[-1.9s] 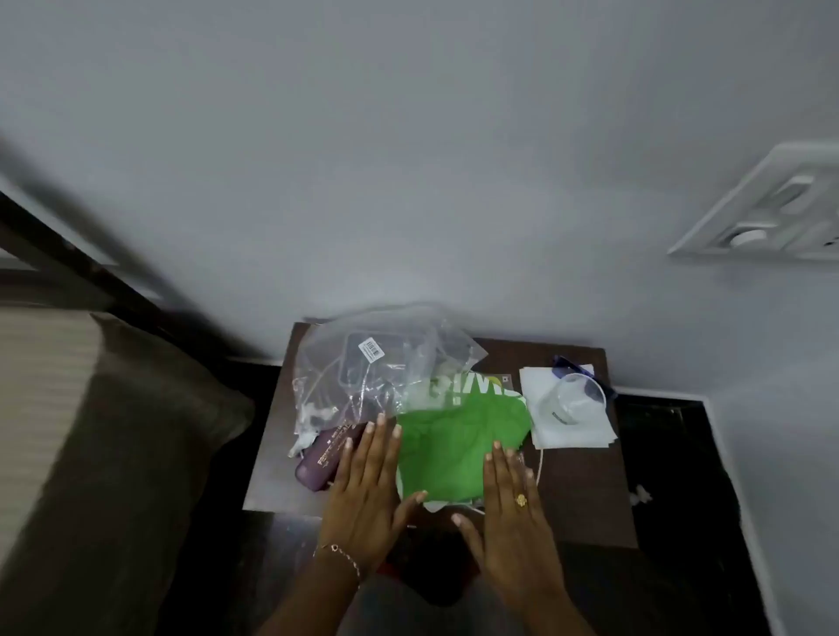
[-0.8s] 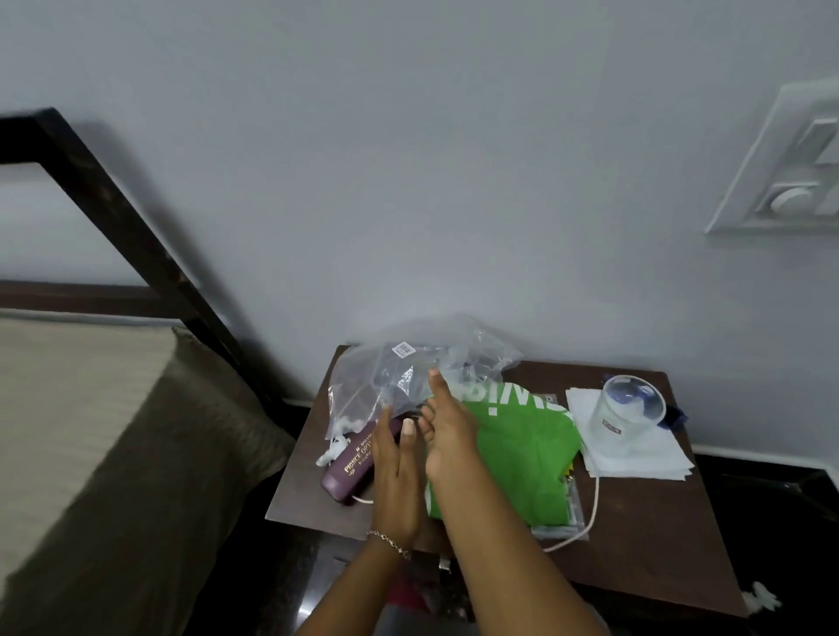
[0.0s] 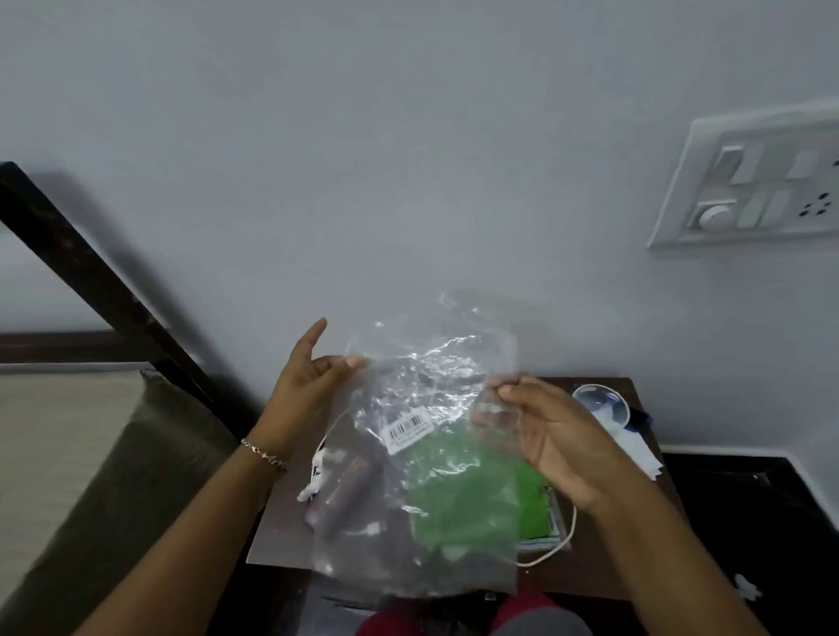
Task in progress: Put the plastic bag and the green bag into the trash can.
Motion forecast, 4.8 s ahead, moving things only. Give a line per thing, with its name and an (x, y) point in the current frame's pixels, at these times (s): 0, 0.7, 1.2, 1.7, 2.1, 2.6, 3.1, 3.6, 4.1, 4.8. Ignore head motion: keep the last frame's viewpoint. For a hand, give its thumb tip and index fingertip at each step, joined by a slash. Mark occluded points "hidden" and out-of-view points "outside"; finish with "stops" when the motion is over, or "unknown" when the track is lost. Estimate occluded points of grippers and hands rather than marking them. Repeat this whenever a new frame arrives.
clear plastic bag with barcode sticker: (419, 446) (657, 556) outside (788, 563) (760, 565) (768, 559) (764, 550) (764, 550) (764, 550) hidden
green bag with white lettering: (478, 488) (478, 488) (478, 488) (478, 488) (478, 488) (478, 488) (478, 488) (479, 458) (760, 498) (766, 564)
left hand: (356, 357)/(330, 317) (616, 465)/(620, 454) (746, 547)/(742, 549) (773, 599)/(770, 558) (757, 581)/(763, 557) (745, 548)/(743, 521) (458, 462)/(443, 440) (417, 448)/(427, 446) (669, 541)/(669, 510) (710, 539)/(739, 507)
right hand: (497, 393)/(483, 380) (834, 525)/(829, 501) outside outside (781, 579)/outside (765, 544)/(763, 536) (562, 471)/(563, 458) (529, 464)/(530, 450) outside (765, 569)/(818, 548)

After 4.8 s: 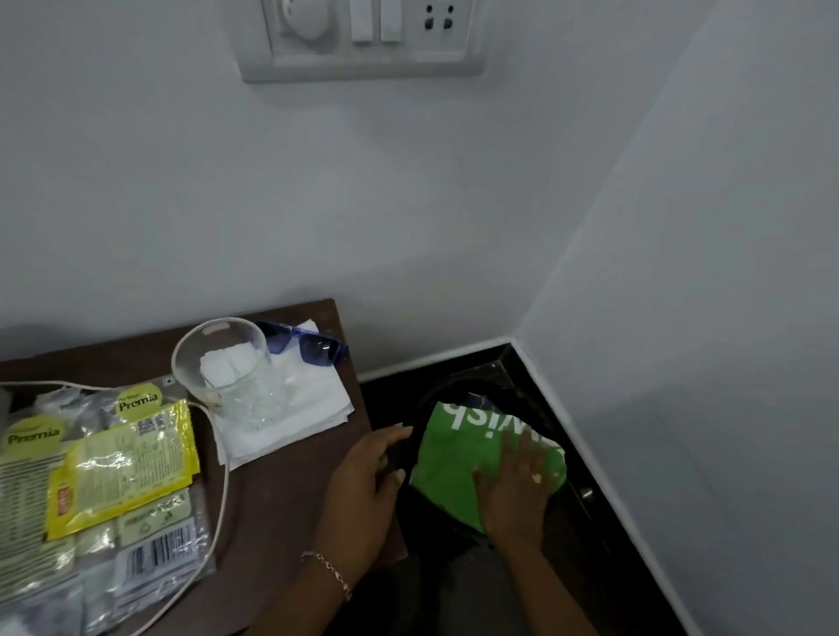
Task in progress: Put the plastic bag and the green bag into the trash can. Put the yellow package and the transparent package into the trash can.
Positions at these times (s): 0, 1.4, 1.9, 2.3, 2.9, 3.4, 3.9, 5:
green bag with white lettering: (475, 462) (482, 488) stops
small yellow packet: (123, 469) (90, 526) (405, 516) (458, 440) stops
transparent package with pale yellow labels: (98, 531) (98, 531) (98, 531) (98, 531) (98, 531) (83, 508) outside (510, 435)
left hand: (399, 474)/(418, 428) (26, 567)/(27, 538) (370, 529)/(370, 486) (395, 489)/(396, 437) outside outside outside (443, 486)/(408, 428)
right hand: (477, 464)/(514, 427) (144, 499)/(142, 477) (465, 500)/(473, 496) (528, 479)/(539, 481) (357, 443)/(347, 446) (141, 535)/(174, 494) (60, 523)/(53, 505) (544, 498)/(555, 488)

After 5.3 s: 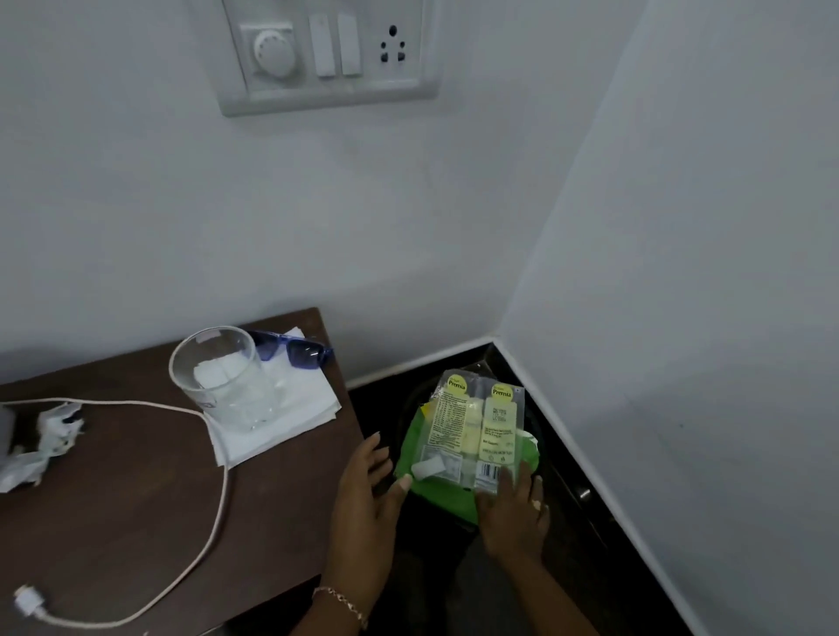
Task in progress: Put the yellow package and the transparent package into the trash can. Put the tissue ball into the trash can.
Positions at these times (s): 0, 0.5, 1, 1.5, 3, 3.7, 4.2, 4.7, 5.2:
crumpled white tissue: (42, 446) (42, 446) (42, 446) (9, 454) outside outside outside outside outside
left hand: (407, 480)/(380, 432) (273, 476)/(251, 438) outside outside outside outside outside outside outside
right hand: (482, 488)/(505, 462) (463, 444)/(494, 440) (16, 517)/(5, 501) outside outside outside outside outside outside

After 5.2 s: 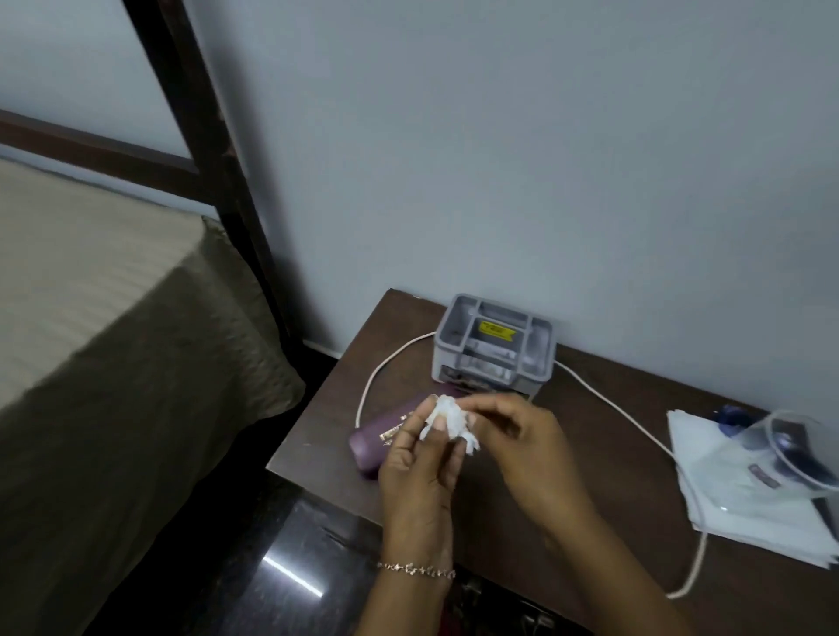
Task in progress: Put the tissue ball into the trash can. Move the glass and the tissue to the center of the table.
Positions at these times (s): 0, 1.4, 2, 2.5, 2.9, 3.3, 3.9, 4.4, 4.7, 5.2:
crumpled white tissue: (451, 420) outside stops
clear drinking glass: (764, 463) (764, 463) (764, 463) (764, 463) (762, 450) (672, 417) (555, 428) (537, 431) stops
left hand: (445, 422)/(441, 397) outside outside (792, 505)/(743, 417) (799, 510)/(769, 425) (702, 482)/(667, 391) (586, 482)/(546, 405) (565, 483)/(529, 408) (550, 498)/(474, 435) (748, 570)/(742, 495)
right hand: (467, 420)/(450, 405) outside outside (759, 512)/(816, 468) (734, 488)/(764, 446) (663, 467)/(685, 403) (557, 477)/(561, 417) (543, 483)/(541, 420) (551, 494)/(581, 419) (778, 542)/(768, 508)

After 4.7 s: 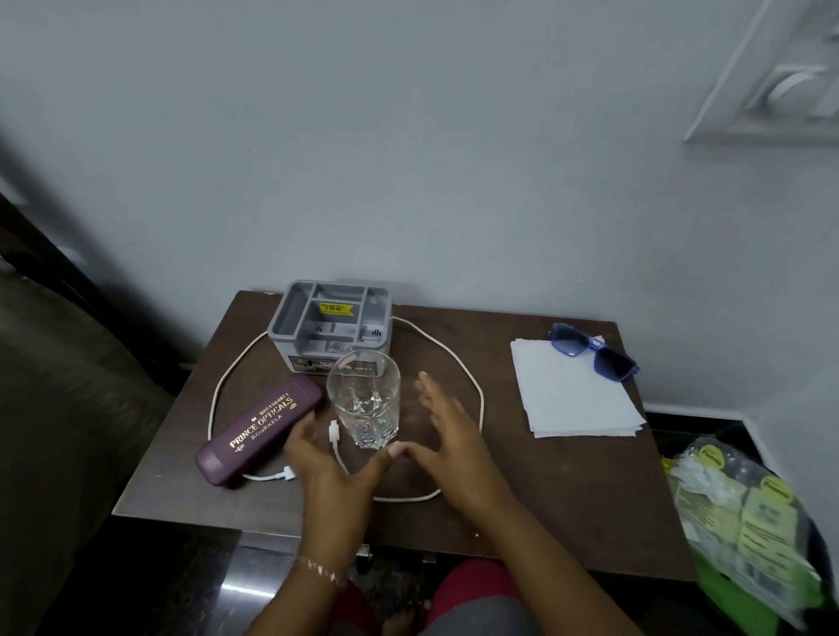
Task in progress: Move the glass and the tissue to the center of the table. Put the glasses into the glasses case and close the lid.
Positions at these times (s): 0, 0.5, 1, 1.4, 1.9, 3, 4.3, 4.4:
stack of flat white tissues: (574, 388) (571, 385) (551, 403) (534, 381) (531, 363) stops
blue sunglasses: (593, 353) (593, 353) (593, 353) (593, 353) (593, 353) (586, 424) (586, 444) (586, 444)
left hand: (396, 453)/(321, 415) (568, 460)/(561, 398) (540, 485)/(520, 428) (527, 465)/(503, 408) (531, 381)/(515, 343) (534, 400)/(538, 394) (196, 467)/(183, 452) (201, 463)/(192, 449)
right hand: (397, 449)/(417, 373) (591, 428)/(588, 403) (562, 462)/(565, 425) (545, 437)/(547, 401) (586, 381)/(592, 353) (635, 418)/(626, 404) (279, 402)/(318, 372) (281, 403)/(317, 376)

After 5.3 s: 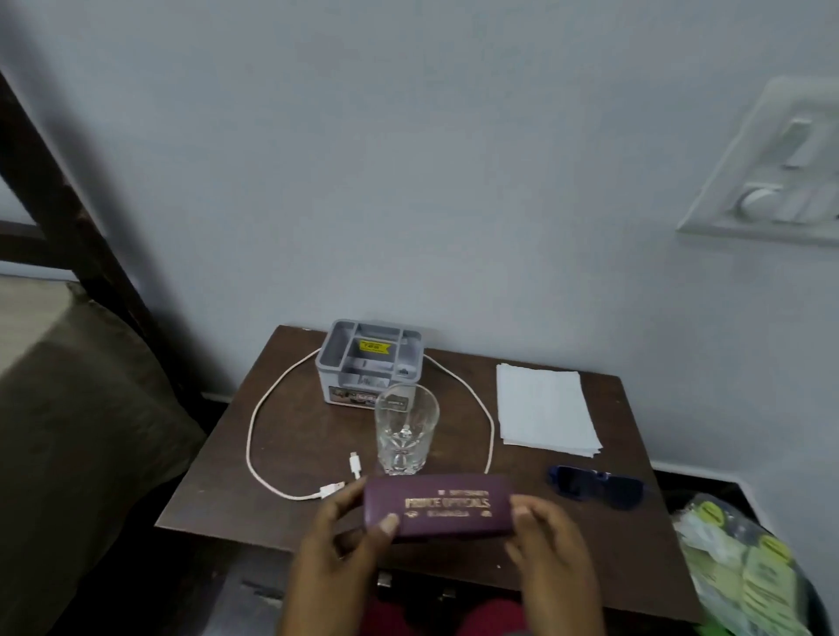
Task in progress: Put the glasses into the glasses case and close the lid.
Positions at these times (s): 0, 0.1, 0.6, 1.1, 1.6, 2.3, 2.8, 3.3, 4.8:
blue sunglasses: (595, 486) (595, 486) (595, 486) (595, 486) (595, 486) (595, 486) (595, 486) (600, 485) (508, 518)
purple glasses case: (438, 506) (497, 509) (555, 525) (544, 524) (538, 527) (535, 507) (540, 500) stops
left hand: (394, 528)/(380, 485) (449, 528)/(437, 479) (502, 562)/(496, 488) (506, 550)/(504, 482) (474, 561)/(485, 489) (473, 556)/(456, 441) (502, 552)/(465, 453) (596, 493)/(591, 447) (477, 534)/(494, 489)
right hand: (510, 508)/(499, 502) (564, 528)/(554, 515) (579, 568)/(597, 536) (544, 564)/(530, 503) (558, 563)/(550, 500) (577, 486)/(575, 492) (610, 496)/(614, 484) (629, 518)/(635, 456) (558, 517)/(552, 511)

